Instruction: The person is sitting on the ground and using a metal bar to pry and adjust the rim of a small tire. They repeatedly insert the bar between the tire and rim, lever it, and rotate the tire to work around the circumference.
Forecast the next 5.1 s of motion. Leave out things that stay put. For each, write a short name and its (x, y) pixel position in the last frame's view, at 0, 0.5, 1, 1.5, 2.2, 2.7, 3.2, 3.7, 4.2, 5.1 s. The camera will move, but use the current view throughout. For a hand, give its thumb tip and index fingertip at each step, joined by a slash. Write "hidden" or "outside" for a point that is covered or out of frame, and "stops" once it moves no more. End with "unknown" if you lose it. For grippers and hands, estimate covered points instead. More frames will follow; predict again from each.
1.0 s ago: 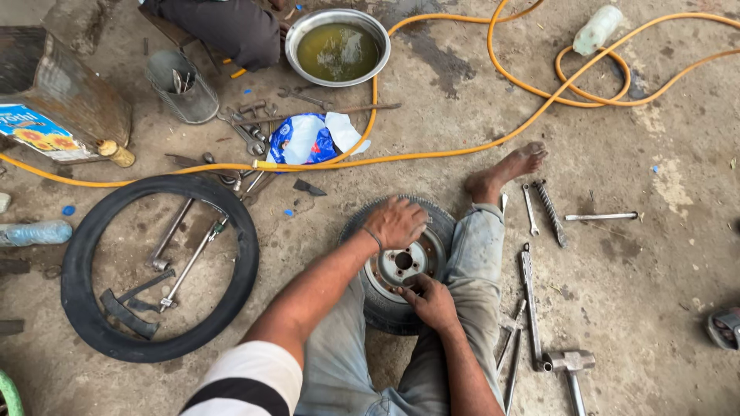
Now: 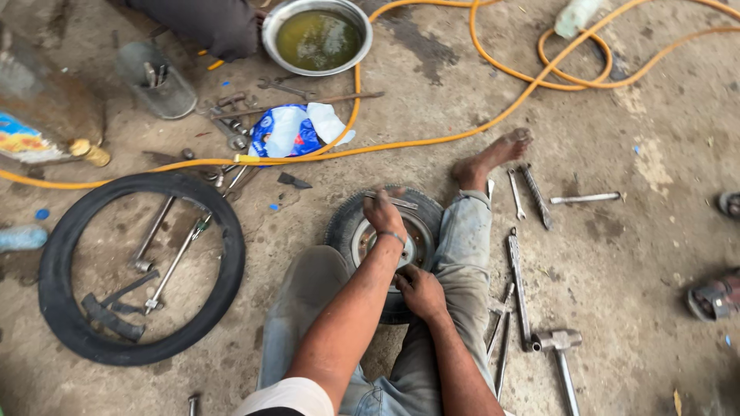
T-handle socket wrench: (384, 199) (370, 196) (400, 213) (408, 220) hidden hidden hidden (378, 189) (398, 181) (393, 184)
long metal bar with socket end: (519, 290) (519, 290) (519, 290) (519, 290) (519, 290) (519, 290) (519, 290) (549, 263) (557, 275) (483, 197)
left hand: (378, 188)/(384, 186) (367, 181)/(369, 183) (411, 177)/(409, 185) (381, 197)/(387, 196) (367, 207)/(365, 213) (353, 188)/(352, 199) (374, 165)/(373, 171) (382, 174)/(375, 182) (389, 174)/(384, 179) (387, 179)/(382, 172)
right hand: (396, 277)/(401, 275) (399, 281)/(403, 273) (398, 280)/(405, 277) (414, 256)/(425, 246) (374, 212)/(378, 207) unknown

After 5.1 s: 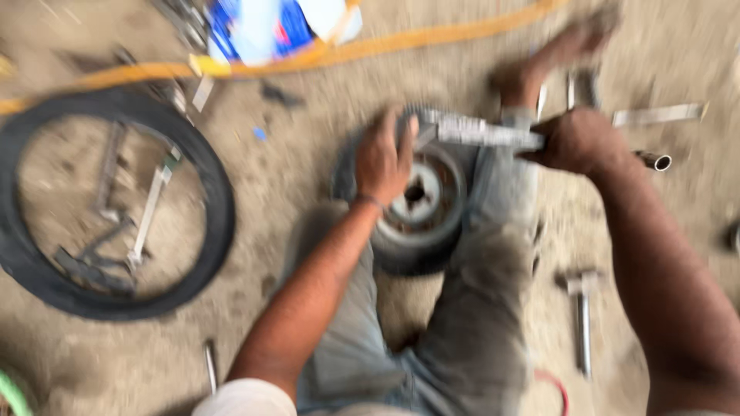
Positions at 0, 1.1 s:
T-handle socket wrench: (419, 129) (395, 151)
long metal bar with socket end: (532, 140) (466, 218)
left hand: (413, 123)/(401, 107) (389, 90)/(385, 99)
right hand: (520, 159)/(538, 147) (453, 227)/(474, 231)

